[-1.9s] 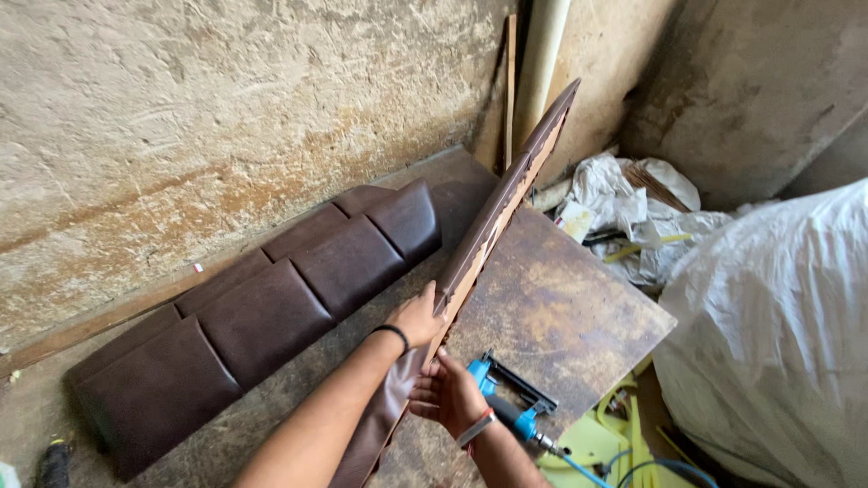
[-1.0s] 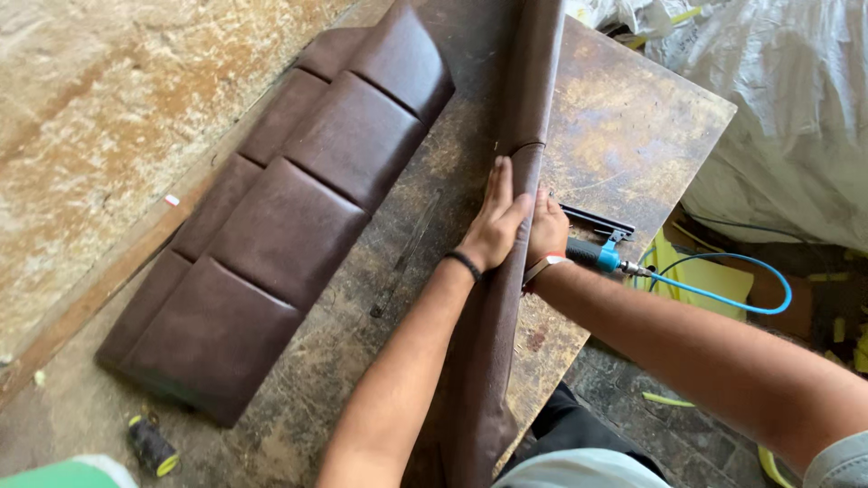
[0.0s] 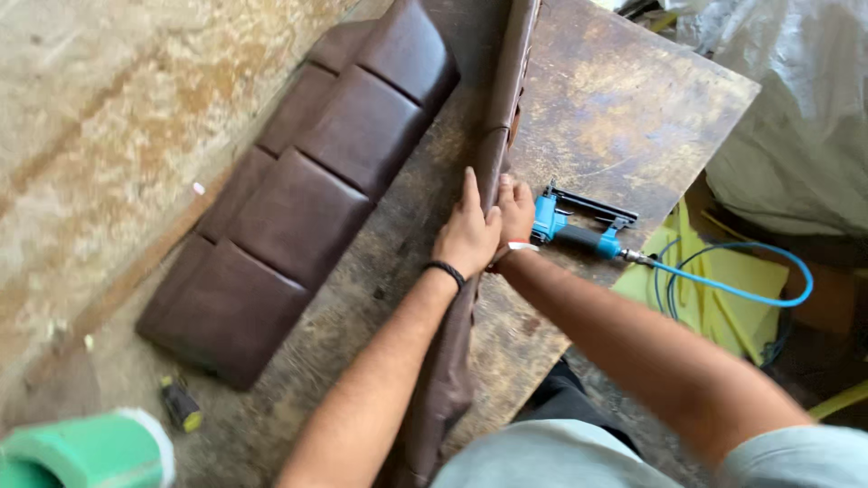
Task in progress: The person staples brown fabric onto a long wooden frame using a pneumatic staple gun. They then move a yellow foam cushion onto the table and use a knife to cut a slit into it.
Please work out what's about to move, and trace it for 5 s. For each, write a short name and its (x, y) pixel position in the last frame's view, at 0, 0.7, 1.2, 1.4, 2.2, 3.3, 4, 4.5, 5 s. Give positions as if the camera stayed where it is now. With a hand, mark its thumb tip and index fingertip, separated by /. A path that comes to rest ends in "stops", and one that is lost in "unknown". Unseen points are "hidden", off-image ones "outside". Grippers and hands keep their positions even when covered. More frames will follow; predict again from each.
long brown upholstered wooden panel: (488, 169) (473, 169) (462, 169) (457, 179) (448, 227) (477, 312) (447, 248) (430, 242) (433, 232)
blue pneumatic staple gun: (576, 226) (558, 207) (528, 150) (521, 171) (539, 213) (558, 253) (560, 223) (511, 247) (482, 270)
left hand: (494, 211)/(464, 168) (457, 200)/(440, 141) (440, 205)/(427, 144) (436, 212)/(428, 146) (448, 279)/(410, 228) (540, 223)/(520, 165) (427, 288)/(407, 221) (420, 287)/(396, 223) (413, 300)/(396, 223)
right hand: (507, 160)/(493, 173) (543, 224)/(548, 190) (513, 173)/(513, 155) (512, 192)/(509, 174) (523, 228)/(526, 201) (506, 267)/(491, 267) (535, 249)/(543, 215) (493, 256)/(491, 234) (478, 291)/(477, 270)

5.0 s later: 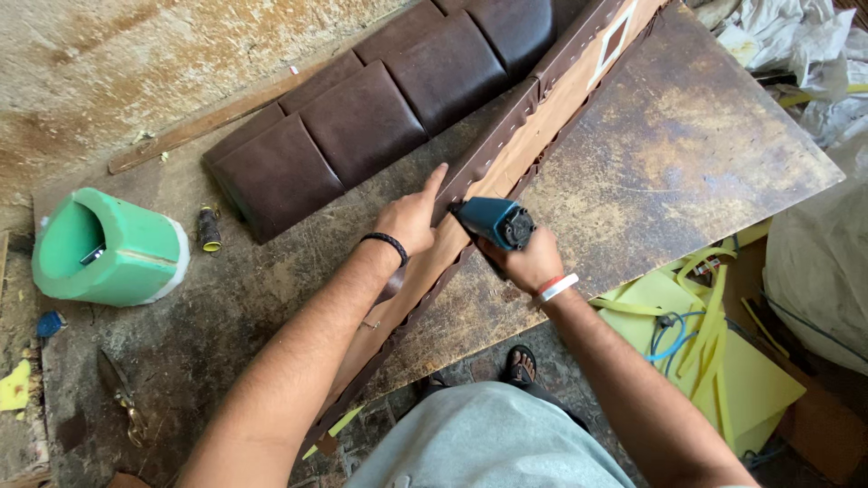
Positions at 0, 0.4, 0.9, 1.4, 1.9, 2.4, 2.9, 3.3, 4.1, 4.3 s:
long brown upholstered wooden panel: (468, 183) (461, 196) (459, 200) (459, 208) (453, 281) (458, 289) (435, 244) (422, 229) (432, 224) (434, 229)
blue pneumatic staple gun: (492, 226) (471, 249) (523, 197) (571, 243) (571, 243) (571, 243) (571, 243) (560, 223) (451, 278) (437, 293)
left hand: (425, 234)/(440, 161) (415, 251)/(440, 168) (414, 248)/(437, 174) (449, 242)/(447, 182) (417, 283)/(441, 260) (514, 270)/(510, 211) (407, 273)/(406, 209) (392, 267)/(394, 208) (394, 272)/(399, 210) (392, 272)/(401, 208)
right hand: (484, 250)/(492, 235) (467, 270)/(478, 267) (516, 215)/(526, 204) (497, 243)/(505, 228) (492, 268)/(474, 261) (486, 267)/(473, 255) (445, 253)/(465, 253) (550, 240)/(567, 190) (453, 297)/(459, 279) (438, 309)/(448, 295)

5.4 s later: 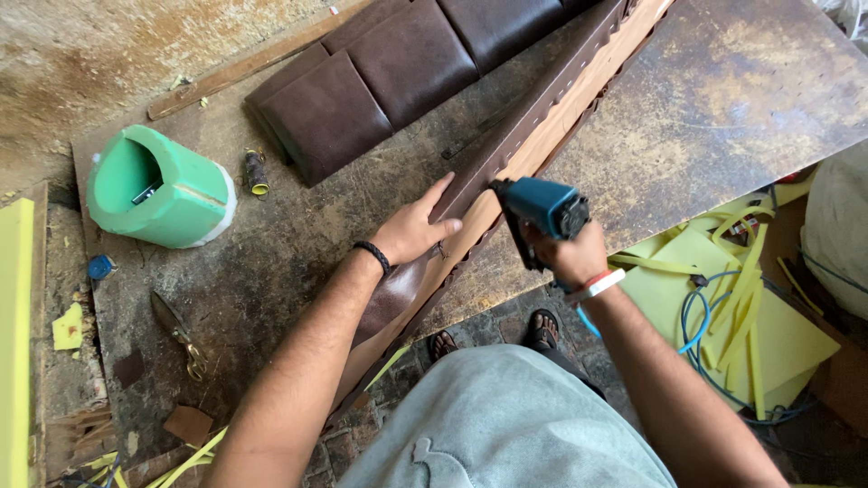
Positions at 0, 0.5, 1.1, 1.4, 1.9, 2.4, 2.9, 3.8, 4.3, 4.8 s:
long brown upholstered wooden panel: (472, 197) (487, 188) (523, 156) (565, 85) (545, 98) (526, 186) (508, 221) (518, 132) (532, 94) (532, 99)
blue pneumatic staple gun: (540, 213) (568, 197) (605, 190) (605, 190) (605, 190) (605, 190) (605, 190) (618, 198) (562, 174) (526, 180)
left hand: (458, 225)/(448, 172) (449, 240)/(441, 189) (494, 211)/(485, 176) (522, 172)/(520, 98) (456, 262)/(445, 190) (466, 261)/(476, 214) (561, 183)/(571, 121) (464, 189)/(479, 120) (455, 193)/(468, 121) (446, 187)/(466, 116)
right hand: (527, 234)/(531, 210) (559, 216)/(574, 197) (521, 154)/(543, 123) (547, 83)/(564, 67) (565, 59)/(570, 60) (558, 179)/(534, 181) (551, 186)/(536, 182) (564, 218)/(588, 188) (552, 202)/(556, 185) (522, 206)/(529, 198)

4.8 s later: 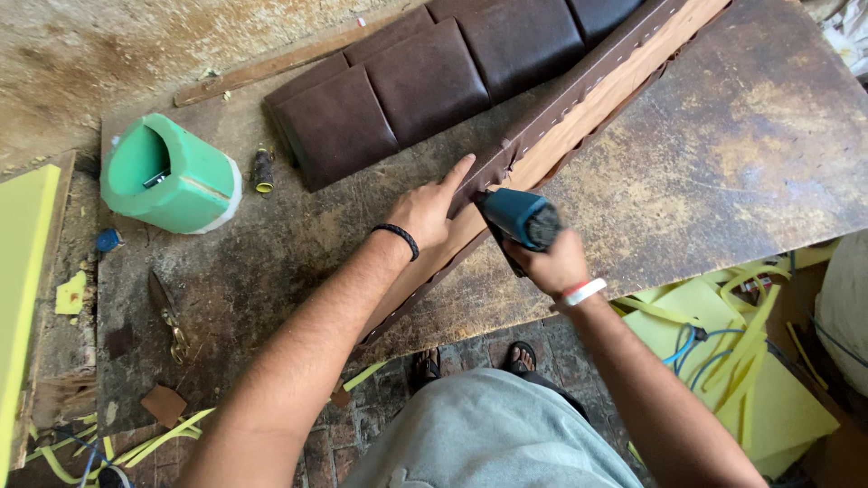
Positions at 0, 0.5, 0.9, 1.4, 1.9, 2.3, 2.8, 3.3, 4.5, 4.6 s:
long brown upholstered wooden panel: (536, 142) (532, 141) (538, 136) (541, 125) (489, 161) (493, 208) (495, 241) (486, 224) (528, 141) (528, 142)
blue pneumatic staple gun: (517, 224) (485, 244) (537, 200) (581, 218) (541, 262) (541, 262) (541, 262) (541, 262) (458, 255) (459, 257)
left hand: (441, 217)/(468, 151) (433, 236)/(464, 152) (428, 223)/(460, 156) (396, 258)/(380, 218) (365, 296)/(355, 261) (378, 346)/(394, 287) (449, 315)/(459, 260) (429, 295)/(434, 243) (383, 264)/(396, 203) (384, 262)/(397, 199)
right hand: (513, 247)/(522, 238) (483, 268)/(496, 268) (528, 226)/(536, 218) (554, 235)/(577, 202) (404, 243)/(389, 261) (479, 261)/(459, 252) (495, 279)/(479, 269) (464, 260)/(449, 258) (463, 271)/(473, 268) (463, 272)/(470, 270)

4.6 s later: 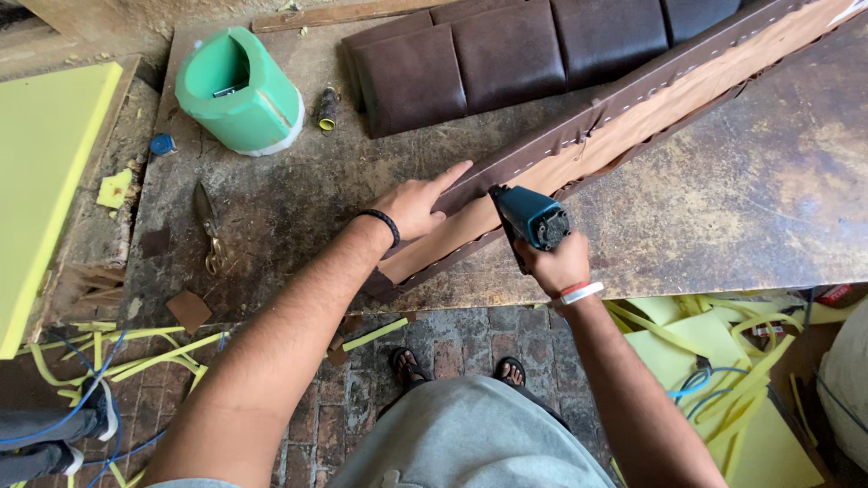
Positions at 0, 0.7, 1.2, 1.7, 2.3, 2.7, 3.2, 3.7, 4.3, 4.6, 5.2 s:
long brown upholstered wooden panel: (617, 125) (590, 147) (568, 152) (570, 157) (584, 144) (598, 141) (616, 129) (659, 124) (674, 185) (627, 193) (616, 201)
blue pneumatic staple gun: (529, 221) (470, 257) (428, 279) (422, 287) (468, 262) (516, 240) (571, 221) (598, 246) (643, 291) stops
left hand: (443, 218)/(471, 159) (422, 224)/(430, 191) (423, 221)/(429, 189) (423, 221)/(427, 190) (420, 218)/(425, 188) (417, 223)/(420, 194) (418, 232)/(418, 199) (423, 275)/(427, 225) (388, 341)/(408, 285) (350, 351)/(364, 295) (414, 311)/(392, 275)
right hand: (518, 244)/(523, 244) (466, 276)/(475, 265) (426, 300)/(437, 296) (420, 309)/(433, 307) (458, 281)/(467, 278) (501, 257)/(505, 250) (557, 239)/(576, 222) (596, 210)/(604, 203) (580, 244)/(580, 245) (519, 281)/(517, 286) (529, 294)/(525, 302)

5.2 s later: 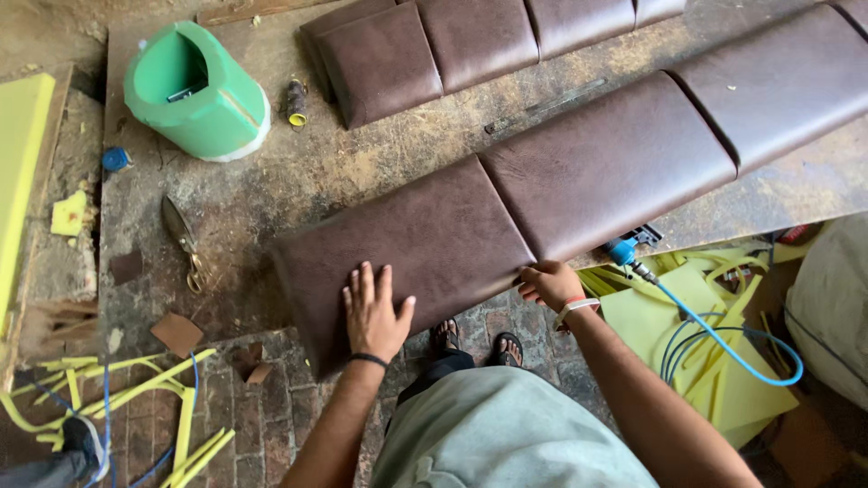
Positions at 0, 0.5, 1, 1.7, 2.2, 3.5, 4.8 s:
long brown upholstered wooden panel: (597, 165) (596, 170) (591, 166) (589, 176) (563, 208) (651, 167) (450, 382)
left hand: (411, 298)/(384, 265) (423, 284)/(402, 247) (420, 284)/(403, 250) (466, 281)/(466, 244) (512, 230)/(508, 227) (524, 153)/(499, 162) outside
right hand: (522, 266)/(519, 275) (523, 276)/(530, 270) (501, 270)/(521, 233) (518, 259)/(540, 215) (520, 285)/(538, 259) (697, 164)/(758, 170) (528, 239)/(495, 242)

